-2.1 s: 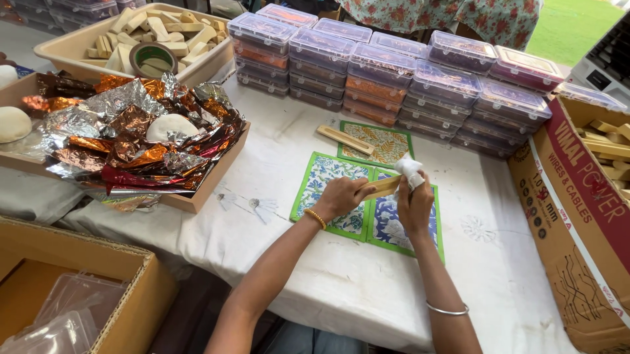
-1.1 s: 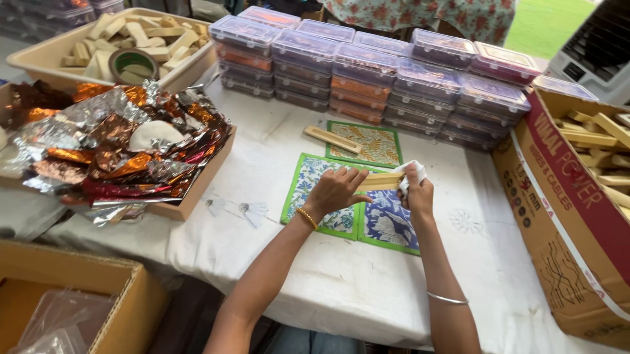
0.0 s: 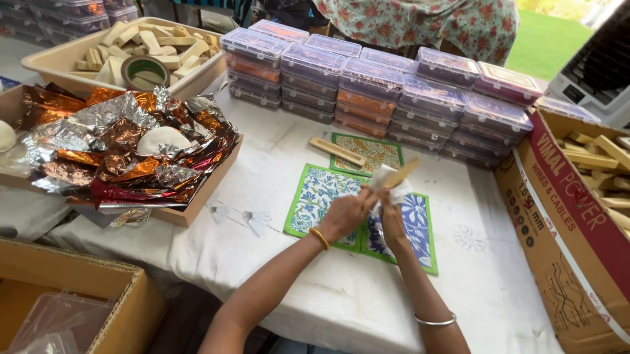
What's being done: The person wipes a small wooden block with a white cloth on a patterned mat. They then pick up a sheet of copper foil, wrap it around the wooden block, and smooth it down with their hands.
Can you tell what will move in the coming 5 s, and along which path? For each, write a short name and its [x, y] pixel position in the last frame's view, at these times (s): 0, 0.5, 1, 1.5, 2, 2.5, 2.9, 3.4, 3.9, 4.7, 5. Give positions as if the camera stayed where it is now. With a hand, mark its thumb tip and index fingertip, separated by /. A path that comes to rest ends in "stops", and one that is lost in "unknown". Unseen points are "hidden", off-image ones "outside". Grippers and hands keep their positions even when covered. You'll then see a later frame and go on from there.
grooved wooden block: [391, 182] [411, 196] [409, 209] [410, 216] [410, 203] [407, 205] [410, 209] [410, 207] [413, 191] [412, 199] [410, 215]
white cloth: [390, 186] [415, 196] [442, 194] [442, 204] [414, 201] [407, 206] [435, 197] [425, 199] [402, 201] [409, 201] [433, 207]
left hand: [374, 197]/[368, 199] [384, 220]/[372, 218] [388, 228]/[369, 226] [390, 231]/[369, 225] [387, 229]/[366, 222] [386, 230]/[366, 222] [391, 219]/[380, 238] [388, 215]/[381, 238] [384, 212]/[381, 232] [388, 217]/[380, 230] [390, 233]/[366, 227]
right hand: [386, 188]/[375, 177] [405, 187]/[402, 186] [431, 181]/[431, 189] [430, 188]/[433, 199] [397, 189]/[402, 195] [390, 193]/[396, 199] [427, 183]/[428, 188] [426, 179]/[422, 190] [388, 189]/[387, 201] [402, 186]/[400, 194] [428, 187]/[428, 195]

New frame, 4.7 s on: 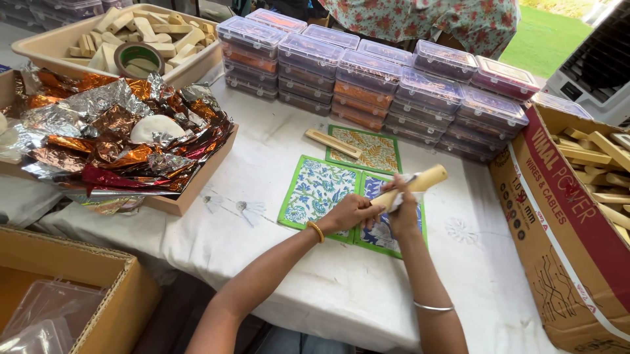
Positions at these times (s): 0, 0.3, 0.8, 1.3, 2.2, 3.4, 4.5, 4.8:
grooved wooden block: [407, 190] [404, 206] [400, 187] [388, 176] [374, 198] [375, 200] stops
white cloth: [403, 192] [426, 198] [395, 187] [511, 154] [368, 207] [403, 199] [384, 204] [391, 204]
left hand: [382, 207]/[374, 220] [383, 224]/[360, 217] [378, 215]/[364, 211] [366, 202]/[352, 201] [353, 204]/[353, 188] [356, 213]/[360, 192] [355, 210]/[359, 192] [358, 215]/[363, 188]
right hand: [397, 177]/[394, 184] [422, 177]/[422, 186] [381, 185]/[384, 186] [490, 139]/[527, 134] [375, 217]/[367, 204] [410, 208]/[404, 197] [392, 211]/[385, 205] [402, 217]/[393, 199]

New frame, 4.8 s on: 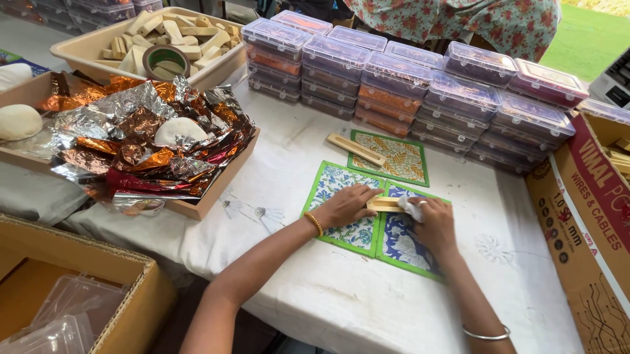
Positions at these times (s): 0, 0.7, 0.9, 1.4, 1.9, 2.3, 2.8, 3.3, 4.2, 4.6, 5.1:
grooved wooden block: [393, 205] [392, 205] [390, 205] [389, 206] [386, 206] [411, 202] [401, 204] [400, 203] [397, 204] [396, 202] [390, 203]
white cloth: [411, 206] [396, 211] [393, 209] [397, 213] [398, 209] [387, 206] [419, 200] [415, 201] [421, 197] [390, 197] [412, 199]
left hand: [375, 215]/[382, 189] [374, 216]/[382, 188] [375, 216]/[382, 188] [374, 218]/[380, 191] [373, 218]/[378, 180] [374, 218]/[379, 184] [373, 216]/[379, 185] [372, 214]/[376, 189] [380, 205]/[371, 206] [372, 191]/[370, 208] [375, 198]/[372, 196]
right hand: [421, 220]/[412, 201] [405, 219]/[403, 203] [400, 216]/[389, 201] [402, 219]/[393, 203] [411, 224]/[393, 196] [394, 220]/[386, 193] [422, 211]/[418, 198] [417, 211]/[409, 196] [420, 207]/[424, 192] [395, 215]/[387, 199] [411, 208]/[413, 198]

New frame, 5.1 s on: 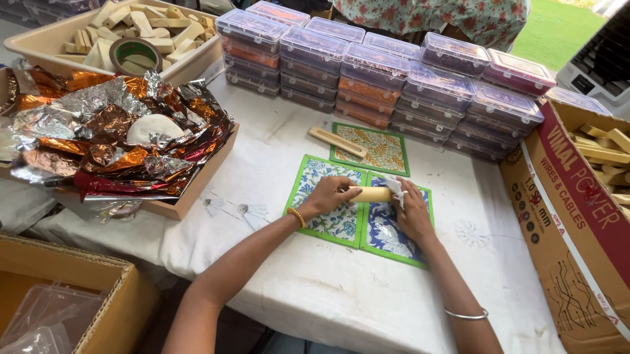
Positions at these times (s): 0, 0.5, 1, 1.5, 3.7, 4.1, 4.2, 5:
grooved wooden block: [374, 195] [285, 132] [290, 145] [286, 165] stops
grooved wooden block: [338, 143] [338, 143] [338, 143] [342, 147] [357, 192] [361, 194] [361, 196] [381, 199]
white cloth: [396, 190] [419, 180] [414, 182] [412, 181] [376, 194] [379, 197] [378, 199] [373, 206]
left hand: [359, 191]/[357, 189] [300, 137]/[302, 131] [312, 155]/[313, 154] [332, 143]/[331, 142] unknown
right hand: [395, 199]/[397, 190] [421, 184]/[417, 192] [416, 186]/[414, 194] [413, 186]/[411, 197] [386, 210]/[379, 190] [389, 213]/[381, 193] [388, 213]/[379, 195] [384, 216]/[377, 200]

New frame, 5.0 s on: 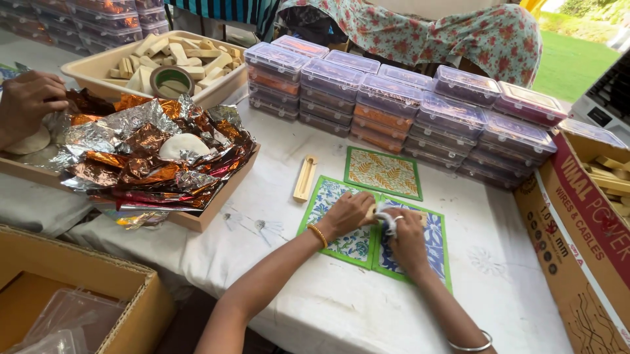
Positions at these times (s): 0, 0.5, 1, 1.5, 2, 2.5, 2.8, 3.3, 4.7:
white cloth: [386, 220] [411, 215] [374, 218] [399, 214] [409, 212] [406, 212] [410, 212] [380, 222] [407, 210]
left hand: [378, 222]/[369, 201] [380, 225]/[371, 208] [376, 226]/[367, 215] [377, 228]/[379, 192] [374, 226]/[379, 191] [377, 222]/[380, 191] [376, 225]/[382, 195] [375, 221]/[383, 193] [377, 223]/[381, 201]
right hand: [397, 230]/[390, 214] [421, 229]/[419, 213] [392, 222]/[377, 203] [407, 234]/[397, 201] [413, 233]/[408, 200] [410, 231]/[402, 200] [414, 230]/[411, 199] [388, 240]/[383, 215] [409, 226]/[405, 210]

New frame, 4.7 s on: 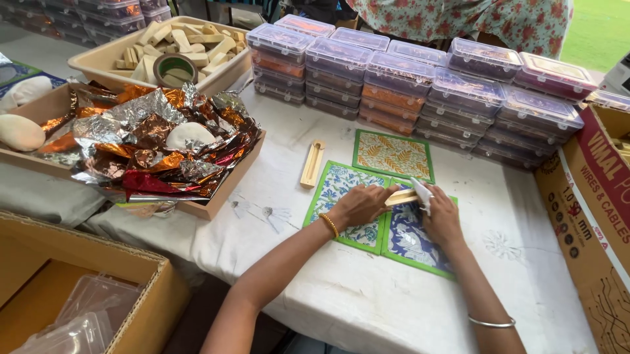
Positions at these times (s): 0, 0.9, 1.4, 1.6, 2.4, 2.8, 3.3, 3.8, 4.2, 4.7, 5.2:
white cloth: [422, 194] [403, 202] [464, 187] [411, 194] [390, 197] [424, 193] [391, 197] [407, 196] [412, 200] [401, 202] [440, 194]
left hand: [391, 208]/[395, 185] [388, 204]/[392, 180] [389, 197]/[380, 194] [390, 204]/[382, 198] [385, 203]/[384, 200] [383, 193]/[381, 201] [386, 192]/[383, 200] [381, 185]/[382, 196] [384, 188]/[380, 196] [385, 186]/[385, 198] [369, 170]/[374, 185]
right hand: [425, 210]/[420, 194] [413, 211]/[411, 205] [458, 192]/[460, 194] [416, 208]/[415, 183] [397, 213]/[388, 189] [418, 203]/[418, 189] [390, 208]/[386, 186] [402, 207]/[406, 191] [407, 214]/[412, 191] [393, 211]/[405, 193] [422, 207]/[430, 201]

